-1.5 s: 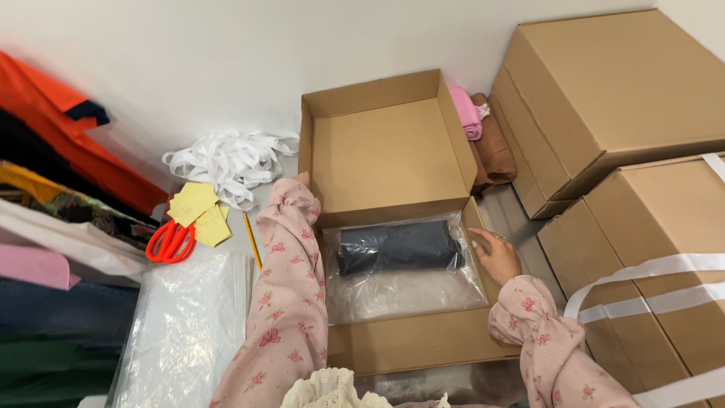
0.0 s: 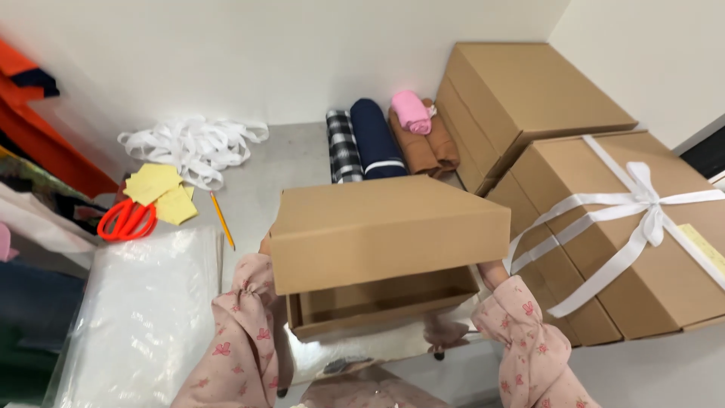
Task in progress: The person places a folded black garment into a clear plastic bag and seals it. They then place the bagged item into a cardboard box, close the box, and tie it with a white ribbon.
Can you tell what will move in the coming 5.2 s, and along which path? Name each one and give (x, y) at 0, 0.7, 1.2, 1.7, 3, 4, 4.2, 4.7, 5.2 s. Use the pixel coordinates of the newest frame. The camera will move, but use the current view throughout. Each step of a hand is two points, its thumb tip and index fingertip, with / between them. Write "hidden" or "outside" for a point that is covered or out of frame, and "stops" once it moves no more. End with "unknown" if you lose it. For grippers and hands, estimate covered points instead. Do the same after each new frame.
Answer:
brown cardboard box with hinged lid: (385, 249) (386, 263) (375, 266) (373, 263) (380, 239) (399, 237) stops
left hand: (314, 230)/(308, 213) (310, 286)/(289, 265) (315, 294)/(286, 280) (313, 304)/(292, 298) (316, 315)/(298, 299) (253, 203)/(252, 213) (261, 194)/(252, 204) (252, 171)/(247, 174) (253, 165)/(245, 163)
right hand: (475, 234)/(484, 216) (495, 324)/(518, 280) (489, 332)/(474, 292) (484, 334)/(472, 292) (386, 308)/(394, 280) (281, 183)/(293, 194) (283, 172)/(293, 179) (292, 174)/(297, 181) (290, 174)/(296, 182)

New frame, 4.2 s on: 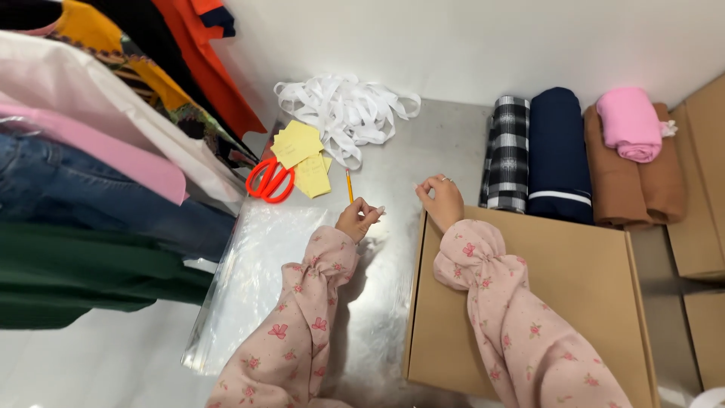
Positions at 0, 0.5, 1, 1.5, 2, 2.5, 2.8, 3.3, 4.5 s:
length of white ribbon: hidden hidden (366, 147) (411, 176) (413, 183) (427, 186) (444, 168) (440, 161) (400, 167)
left hand: (385, 209)/(371, 216) (378, 164)/(371, 164) (380, 154)/(372, 148) (410, 197)/(405, 221) (378, 173)/(387, 185) (381, 136)/(386, 143) (363, 112)/(371, 116) (373, 95)/(362, 89) (388, 132)/(392, 140)
right hand: (416, 188)/(426, 200) (425, 191)/(429, 200) (424, 191)/(428, 201) (423, 147)/(412, 151) (431, 175)/(428, 172) (437, 176)/(433, 169) (476, 144)/(467, 156) (500, 149)/(493, 165) (398, 152)/(408, 138)

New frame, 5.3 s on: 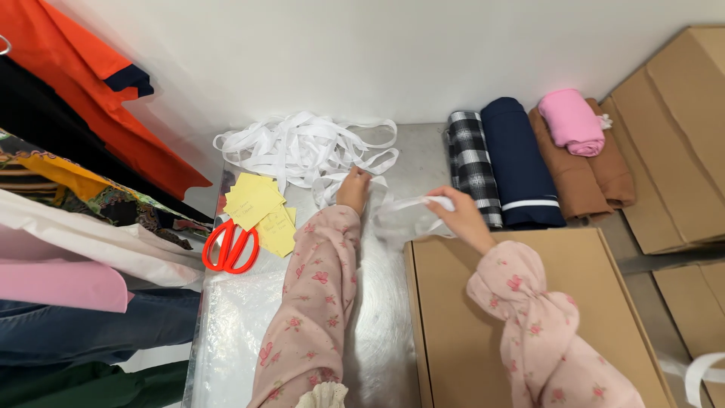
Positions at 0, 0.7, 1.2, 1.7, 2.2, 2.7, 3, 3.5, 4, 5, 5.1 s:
length of white ribbon: (402, 213) (436, 264) (405, 226) (434, 254) (432, 241) (423, 223) (431, 223) (453, 247) (452, 239) (484, 346) (489, 355)
left hand: (368, 182)/(371, 179) (387, 219)/(394, 213) (361, 227)/(357, 223) (351, 176)/(342, 180) (331, 148)/(323, 143) (343, 170)/(340, 167) (332, 160)/(337, 165) (337, 170)/(336, 159) (385, 233)/(377, 211) (473, 402)/(467, 389) outside
right hand: (427, 204)/(426, 195) (440, 237)/(437, 221) (397, 212)/(388, 210) (451, 240)/(446, 250) (447, 239)/(468, 228) (351, 204)/(347, 209) (455, 197)/(444, 194) (495, 216)/(493, 235) (387, 245)/(392, 222) (508, 381)/(508, 388) (513, 402)/outside

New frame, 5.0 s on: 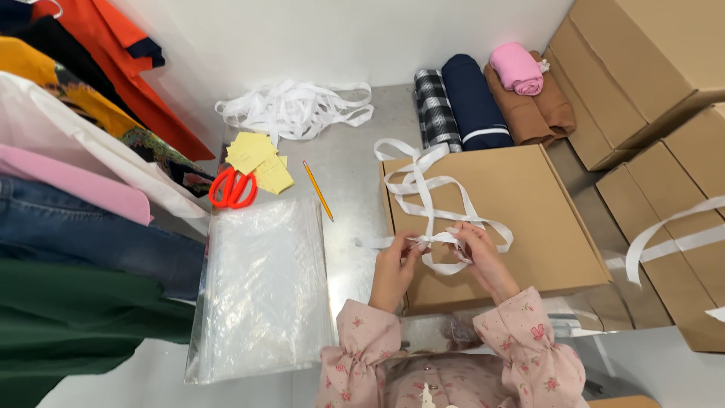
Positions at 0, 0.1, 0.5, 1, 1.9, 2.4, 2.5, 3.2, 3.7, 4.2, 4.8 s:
length of white ribbon: (431, 204) (434, 208) (446, 225) (447, 234) (453, 242) (452, 237) (454, 235) (455, 248) (449, 248) (448, 255) (443, 264)
left hand: (424, 246)/(420, 239) (429, 259)/(433, 253) (424, 285)/(424, 279) (439, 287)/(442, 291) (449, 305)/(439, 290) (489, 308)/(482, 299) (491, 311)/(487, 305) (463, 314)/(458, 326) (446, 311)/(446, 322) (436, 308)/(430, 318) (407, 305)/(407, 318)
right hand: (452, 231)/(453, 237) (455, 243)/(459, 249) (467, 282)/(474, 294) (458, 298)/(453, 299) (497, 302)/(491, 303) (504, 322)/(506, 318) (508, 316)/(513, 309) (516, 309)/(505, 299) (498, 310)/(495, 310) (505, 303)/(508, 315) (543, 296)/(541, 273)

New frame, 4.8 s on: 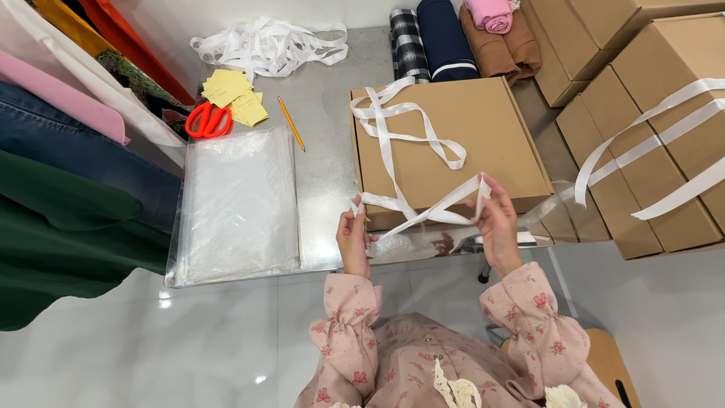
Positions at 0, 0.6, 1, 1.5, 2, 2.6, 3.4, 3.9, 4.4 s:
length of white ribbon: (394, 170) (401, 167) (403, 168) (401, 164) (411, 160) (441, 186) (464, 185) (491, 263) (472, 253)
left hand: (361, 210)/(361, 221) (377, 226)/(379, 221) (414, 243)/(407, 262) (428, 207)/(410, 224) (443, 230)/(438, 223) (401, 186)/(393, 185) (450, 220)/(459, 192) (493, 244)/(485, 235) (478, 204)/(474, 230)
right hand: (483, 196)/(485, 177) (469, 201)/(460, 194) (462, 224)/(465, 218) (479, 213)/(478, 207) (424, 200)/(420, 185) (513, 189)/(516, 180) (515, 227)/(512, 215) (487, 202)/(478, 199) (473, 213)/(465, 210)

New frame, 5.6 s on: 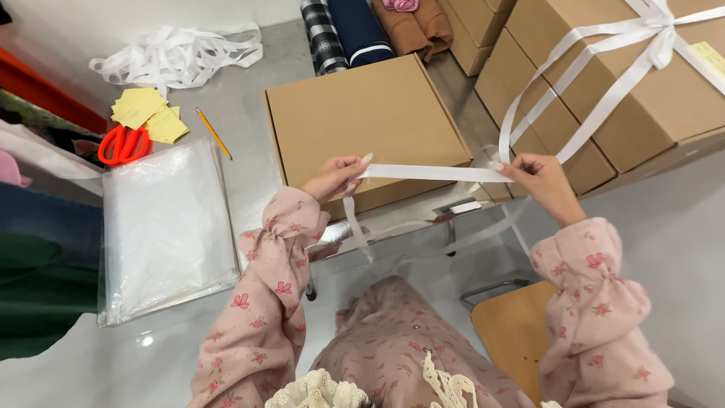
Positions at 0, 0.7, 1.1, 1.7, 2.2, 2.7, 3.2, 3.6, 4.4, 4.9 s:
length of white ribbon: (431, 173) (417, 190) (435, 199) (379, 144) (363, 132) stops
left hand: (368, 162)/(368, 174) (387, 198)/(388, 201) (373, 212)/(373, 215) (288, 164)/(280, 176) (280, 151)/(274, 162) (274, 162)/(273, 168) (268, 158)/(271, 167) (273, 166)/(274, 171) (279, 175)/(279, 181) (282, 172)/(282, 176)
right hand: (499, 167)/(510, 183) (453, 177)/(453, 187) (496, 180)/(494, 182) (463, 119)/(470, 124) (434, 105)/(452, 109) (442, 106)/(447, 115) (438, 118)/(439, 122) (441, 121)/(443, 126) (444, 129)/(445, 133) (450, 133)/(448, 130)

